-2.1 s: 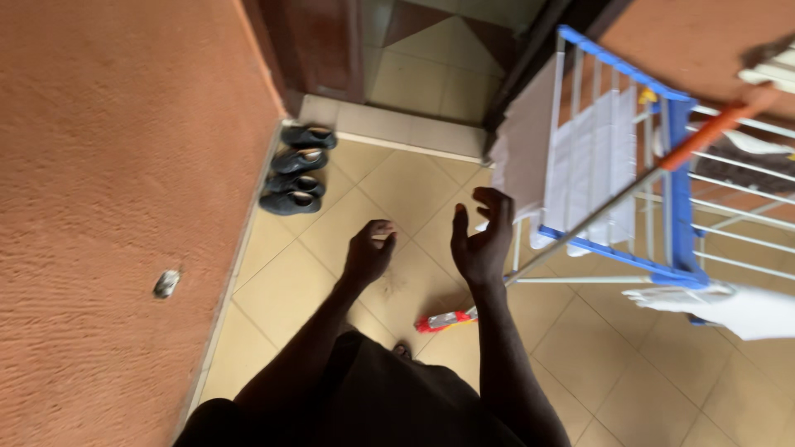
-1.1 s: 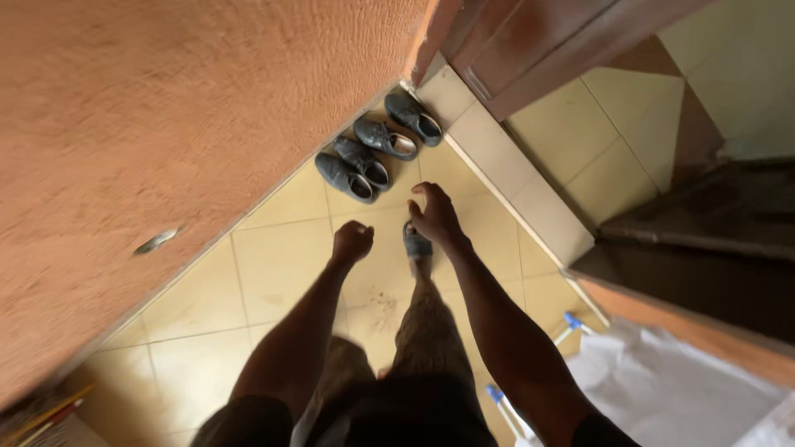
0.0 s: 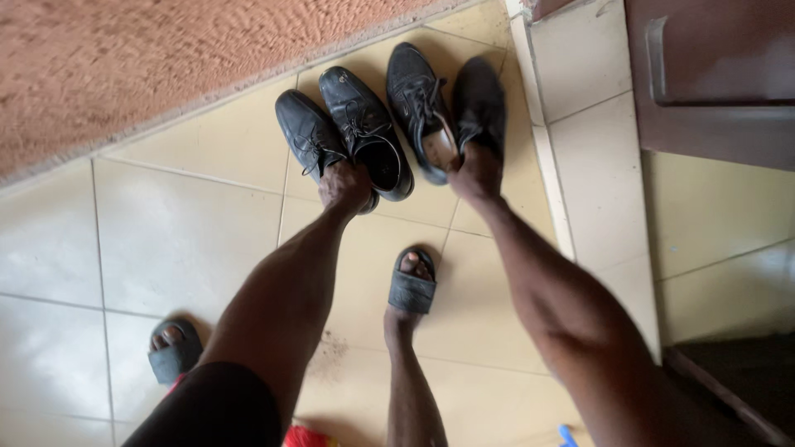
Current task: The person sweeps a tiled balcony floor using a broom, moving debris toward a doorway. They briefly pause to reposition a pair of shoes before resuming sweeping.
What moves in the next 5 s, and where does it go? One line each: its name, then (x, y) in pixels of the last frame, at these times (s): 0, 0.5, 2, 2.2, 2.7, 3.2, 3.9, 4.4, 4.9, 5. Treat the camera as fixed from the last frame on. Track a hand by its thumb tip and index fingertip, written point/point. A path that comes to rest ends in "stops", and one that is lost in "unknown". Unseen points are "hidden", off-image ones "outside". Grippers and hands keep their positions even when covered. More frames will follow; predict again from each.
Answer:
pair of black leather shoes: (344, 137) (208, 307) outside outside outside outside outside hidden hidden hidden
pair of black shoes with a light insole: (445, 112) (320, 268) outside outside outside outside outside outside hidden hidden
left hand: (361, 163)/(349, 172) (237, 323)/(241, 333) outside/(22, 379) (0, 375)/(19, 377) outside unknown
right hand: (454, 156)/(463, 150) (337, 309)/(352, 294) outside outside outside unknown

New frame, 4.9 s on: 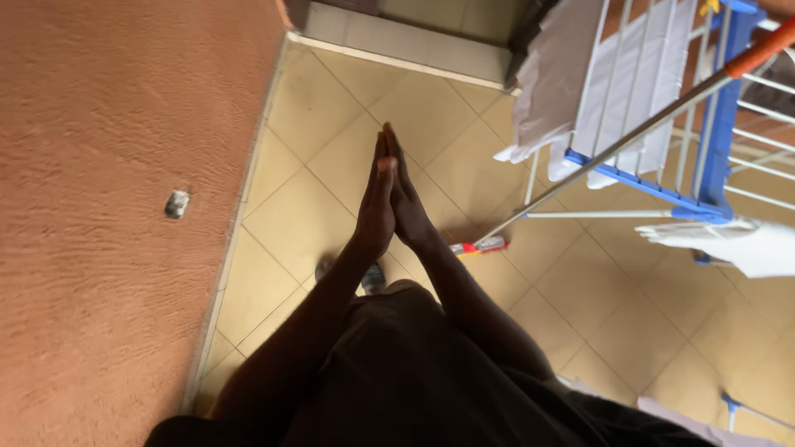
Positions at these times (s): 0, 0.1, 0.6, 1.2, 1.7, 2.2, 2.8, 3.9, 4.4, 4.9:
red broom with orange-gripped metal handle: (615, 149) (615, 149) (615, 149) (556, 175) (443, 138) (435, 58) (494, 9) (486, 27) (438, 11) outside
left hand: (378, 169)/(380, 141) (402, 157)/(399, 132) (544, 142)/(562, 150) (557, 181)/(566, 170) (468, 133)/(469, 139) outside/(415, 17) (508, 0)/(513, 9) (503, 30)/(489, 36) (459, 12)/(455, 16) outside
right hand: (393, 171)/(394, 132) (413, 170)/(407, 138) (684, 71)/(764, 93) (635, 81)/(624, 108) (464, 45)/(475, 57) outside outside outside outside outside

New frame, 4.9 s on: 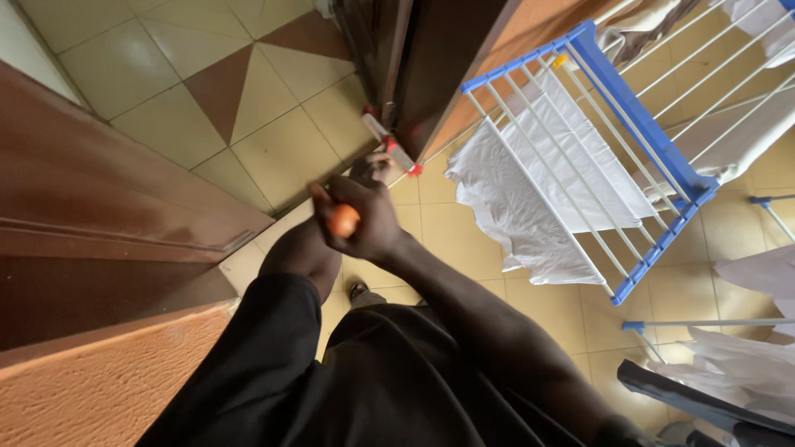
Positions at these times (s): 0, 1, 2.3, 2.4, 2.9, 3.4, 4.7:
red broom with orange-gripped metal handle: (370, 178) (375, 181) (267, 256) (252, 261) (223, 317) (209, 325) (277, 284)
left hand: (404, 205)/(398, 211) (371, 176)/(369, 187) (270, 233)/(274, 235) (259, 238)/(255, 235) (241, 268)/(241, 265) (243, 266)/(242, 267) (262, 268)/(278, 273)
right hand: (308, 189)/(332, 209) (352, 143)/(368, 157) (210, 314)/(264, 286) (209, 319)/(263, 287) outside/(169, 433) outside (281, 294)/(302, 253)

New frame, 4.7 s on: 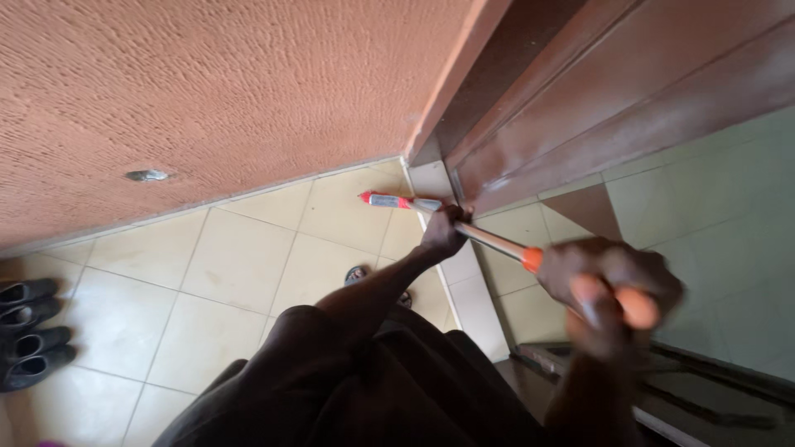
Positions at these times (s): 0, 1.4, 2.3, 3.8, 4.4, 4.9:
red broom with orange-gripped metal handle: (484, 237) (474, 234) (466, 244) (447, 236) (443, 264) (452, 275)
left hand: (470, 214)/(459, 225) (446, 200)/(439, 210) (435, 212)/(429, 223) (436, 210)/(424, 200) (434, 245)/(427, 238) (441, 249)/(434, 244)
right hand: (579, 285)/(597, 309) (569, 270)/(563, 287) (596, 299)/(577, 316) (544, 272)/(544, 289) (528, 321)/(524, 352) (542, 328)/(535, 351)

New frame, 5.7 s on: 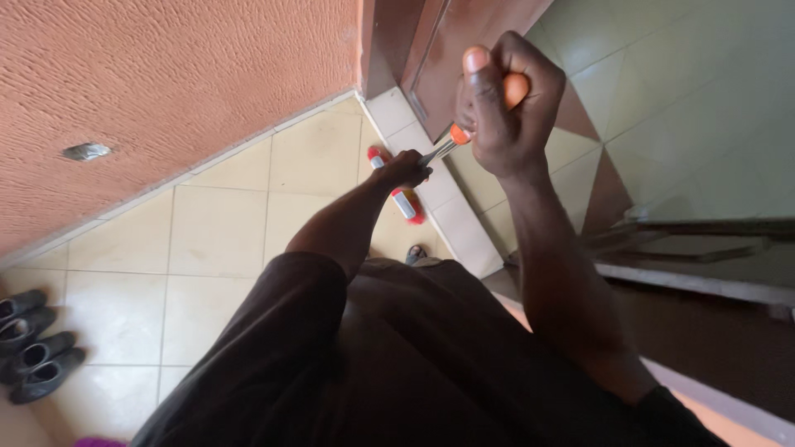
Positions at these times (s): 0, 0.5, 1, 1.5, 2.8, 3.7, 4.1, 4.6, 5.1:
red broom with orange-gripped metal handle: (436, 154) (434, 154) (404, 157) (419, 180) (372, 179) (413, 164) (394, 164) (397, 128) (447, 72)
left hand: (430, 173)/(422, 177) (428, 178)/(424, 177) (398, 179)/(390, 181) (416, 192)/(407, 190) (372, 207)/(372, 207) (414, 174)/(412, 172) (398, 175)/(394, 176) (398, 159)/(399, 159) (429, 80)/(426, 84)
right hand: (465, 61)/(487, 102) (464, 52)/(478, 99) (404, 90)/(437, 129) (429, 104)/(453, 145) (381, 83)/(410, 120) (411, 68)/(432, 101) (408, 70)/(431, 108) outside/(437, 13) outside/(597, 22)

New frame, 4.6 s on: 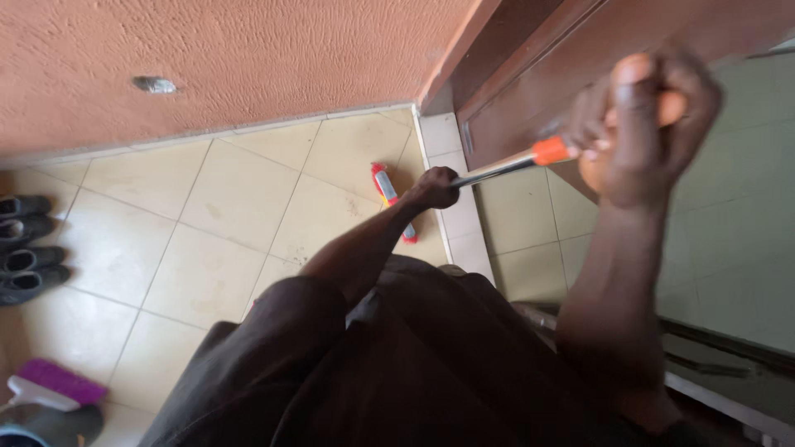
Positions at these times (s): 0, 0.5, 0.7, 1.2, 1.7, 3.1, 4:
red broom with orange-gripped metal handle: (484, 174) (559, 144) (545, 131) (587, 140) (586, 155) (544, 235) (488, 265)
left hand: (454, 193)/(454, 192) (515, 134)/(509, 136) (509, 132)/(509, 126) (513, 151)/(516, 142) (510, 158)/(515, 155) (493, 232)/(487, 223) (465, 259)/(462, 257)
right hand: (637, 80)/(625, 119) outside/(785, 184) (758, 119)/(732, 149) outside outside outside/(731, 307) (587, 264)/(567, 286)

